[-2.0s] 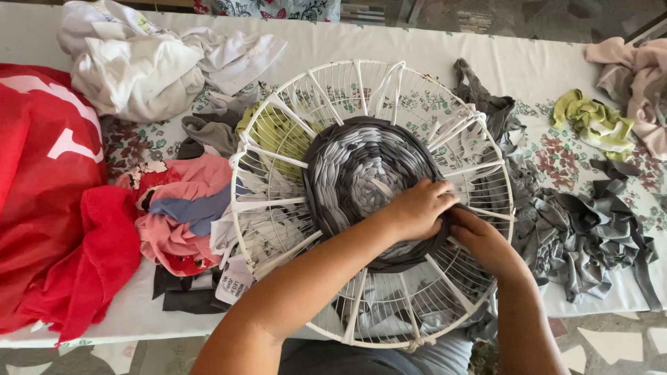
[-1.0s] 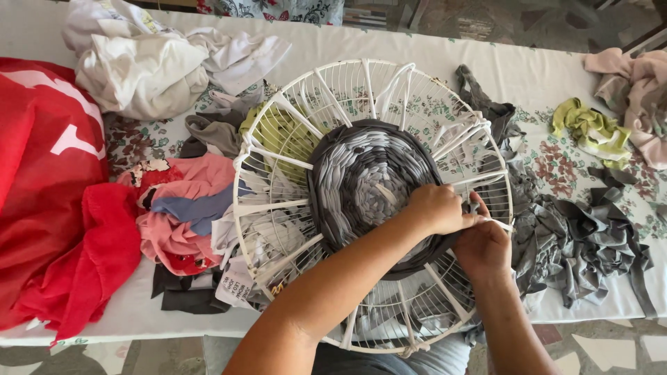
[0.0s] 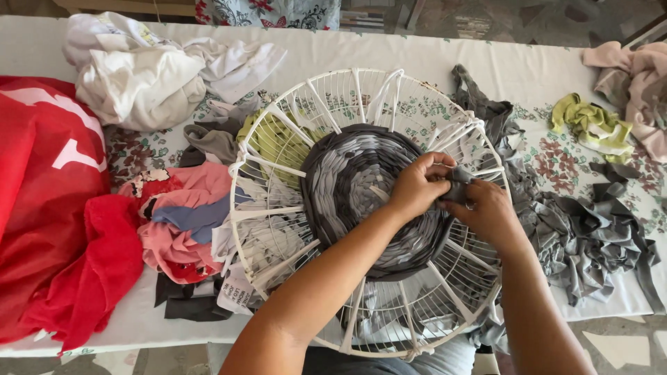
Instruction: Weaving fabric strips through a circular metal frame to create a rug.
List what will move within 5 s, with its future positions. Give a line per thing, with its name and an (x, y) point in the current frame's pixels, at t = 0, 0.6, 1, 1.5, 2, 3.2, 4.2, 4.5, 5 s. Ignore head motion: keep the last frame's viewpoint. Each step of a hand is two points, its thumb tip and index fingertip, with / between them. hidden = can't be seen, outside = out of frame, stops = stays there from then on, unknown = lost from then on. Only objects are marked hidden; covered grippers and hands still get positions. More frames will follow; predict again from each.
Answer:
white circular wire frame with woven rug: (371, 208) (375, 212) (370, 217) (373, 218) (372, 217) (370, 227) stops
dark gray fabric strip: (457, 185) (461, 166) (437, 172) (450, 190) (452, 188) (452, 186) (446, 214) stops
left hand: (446, 186)/(453, 162) (442, 188)/(440, 178) (443, 198)/(438, 192) (441, 189)/(442, 176) (436, 186)/(433, 176) (440, 189)/(437, 179) (441, 214)/(436, 207) (443, 220)/(432, 214) (436, 221)/(434, 218)
right hand: (443, 209)/(466, 207) (447, 165)/(457, 169) (445, 144)/(442, 138) (457, 211)/(450, 187) (465, 174)/(467, 183) (447, 217)/(442, 193) (447, 217)/(451, 221) stops

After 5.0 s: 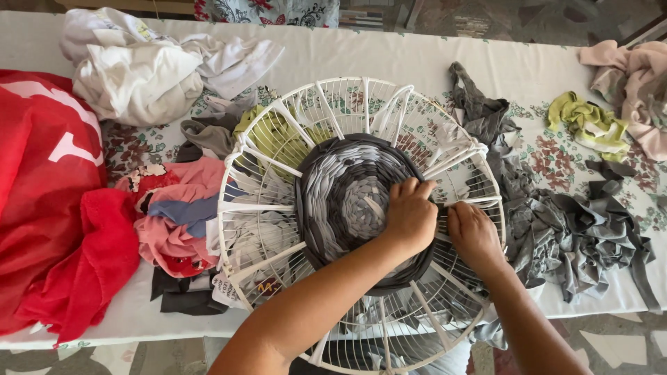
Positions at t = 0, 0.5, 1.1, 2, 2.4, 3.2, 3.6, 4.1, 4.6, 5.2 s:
dark gray fabric strip: (441, 210) (441, 211) (441, 203) (438, 212) (438, 196) (435, 195) (434, 189) (433, 188) (442, 189) (441, 190)
left hand: (434, 215)/(432, 212) (430, 210)/(430, 202) (440, 223)/(428, 214) (448, 224)/(444, 210) (443, 209)/(436, 207) (448, 205)/(425, 217) (441, 206)/(429, 201) (438, 201)/(429, 201) (441, 198)/(433, 180) (440, 202)/(431, 187)
right hand: (447, 210)/(453, 218) (448, 217)/(457, 219) (448, 201)/(454, 212) (451, 207)/(454, 222) (461, 198)/(450, 194) (445, 208)/(446, 205) (447, 204)/(444, 199) stops

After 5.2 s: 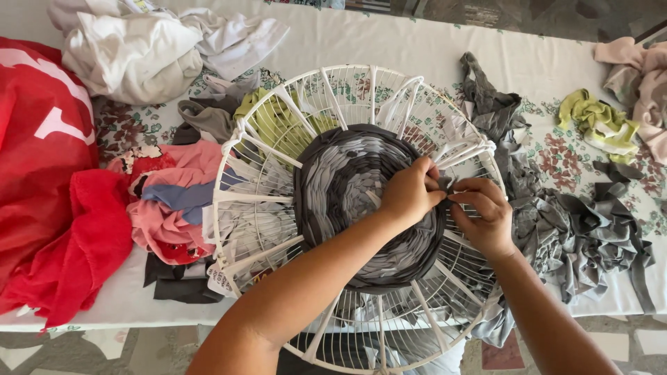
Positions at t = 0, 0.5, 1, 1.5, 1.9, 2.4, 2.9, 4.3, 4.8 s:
dark gray fabric strip: (446, 185) (443, 194) (442, 202) (438, 200) (439, 198) (439, 195) (438, 199) (444, 205) (446, 207)
left hand: (444, 198)/(436, 182) (446, 195)/(440, 191) (443, 213)/(440, 199) (440, 208)/(440, 197) (444, 208)/(434, 203) (441, 201)/(436, 194) (437, 204)/(433, 198) stops
right hand: (453, 198)/(451, 197) (450, 198)/(450, 199) (451, 200)/(452, 200) (451, 201)/(451, 200) (447, 198)/(451, 198) (447, 201)/(449, 204) (444, 210)/(446, 207) (456, 208)/(463, 194) (442, 213)/(448, 210)

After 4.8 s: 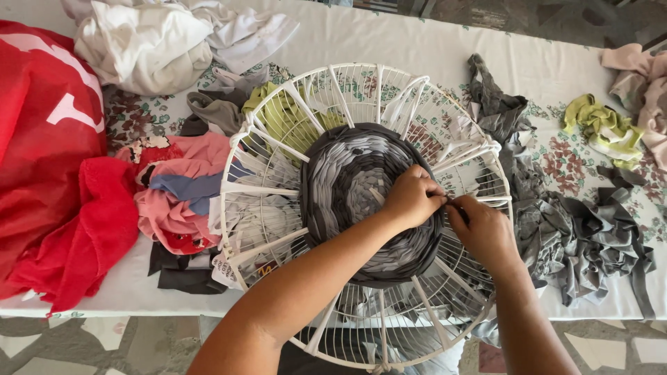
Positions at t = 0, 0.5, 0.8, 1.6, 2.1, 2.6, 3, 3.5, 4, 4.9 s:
dark gray fabric strip: (452, 205) (450, 203) (450, 201) (440, 191) (438, 187) (446, 187) (447, 176) (441, 173) (448, 169) (452, 177)
left hand: (443, 202)/(442, 198) (443, 205)/(445, 204) (447, 207)/(440, 211) (440, 228)/(433, 228) (444, 222)/(434, 227) (442, 208)/(438, 196) (447, 195)/(440, 192) (443, 192)/(434, 187) (445, 194)/(441, 173) (456, 205)/(442, 202)
right hand: (448, 211)/(454, 209) (457, 203)/(454, 205) (461, 196)/(458, 203) (445, 182)/(446, 181) (436, 169)/(446, 176) (448, 183)/(448, 174) (458, 178)/(465, 157) (448, 205)/(450, 202) (446, 199)/(450, 194) (449, 172)/(454, 172)

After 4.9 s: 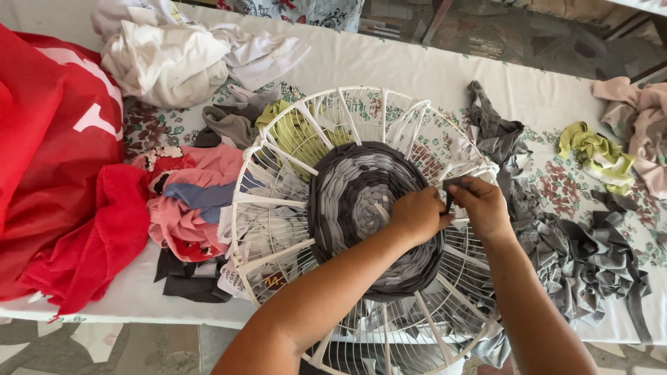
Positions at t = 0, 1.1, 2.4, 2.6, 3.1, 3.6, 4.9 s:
dark gray fabric strip: (450, 192) (438, 188) (438, 180) (439, 178) (430, 184) (432, 180) (435, 194)
left hand: (453, 219)/(440, 216) (446, 188)/(442, 198) (441, 191)/(435, 186) (445, 219)/(436, 208) (441, 189)/(434, 203) (431, 195)/(431, 171) (436, 197)/(438, 191)
right hand: (447, 188)/(452, 187) (436, 209)/(439, 200) (439, 196)/(438, 191) (439, 198)/(441, 190) (454, 204)/(452, 196) (434, 202)/(436, 197) (442, 200)/(437, 185)

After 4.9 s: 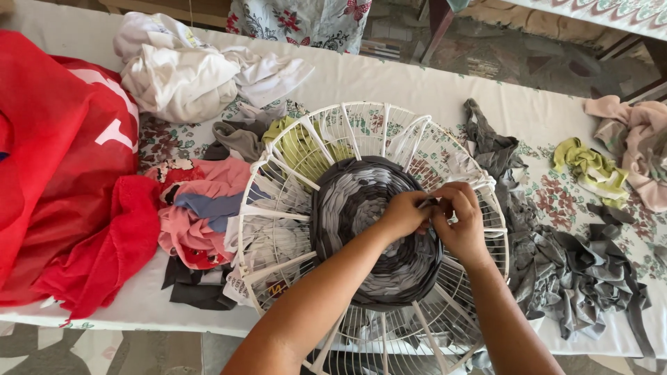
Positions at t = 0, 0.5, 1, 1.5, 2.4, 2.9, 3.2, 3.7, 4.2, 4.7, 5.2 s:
dark gray fabric strip: (431, 203) (421, 194) (431, 199) (433, 225) (429, 214) (433, 237) (442, 246) (435, 231) (445, 248) stops
left hand: (433, 207)/(435, 202) (432, 201)/(427, 196) (440, 215)/(437, 208) (426, 237)/(427, 233) (431, 225)/(430, 208) (429, 258)/(442, 231) (433, 247)/(433, 239) (434, 236)/(437, 236) (348, 272)/(349, 273) (286, 278)/(288, 282) (277, 287)/(273, 286)
right hand: (438, 208)/(433, 194) (441, 217)/(440, 208) (447, 228)/(450, 211) (438, 244)/(436, 224) (438, 232)/(433, 222) (432, 240)/(430, 240) (421, 246)/(424, 250) (412, 297)/(408, 297) (369, 310)/(350, 299) (323, 287)/(322, 280) (304, 286)/(307, 294)

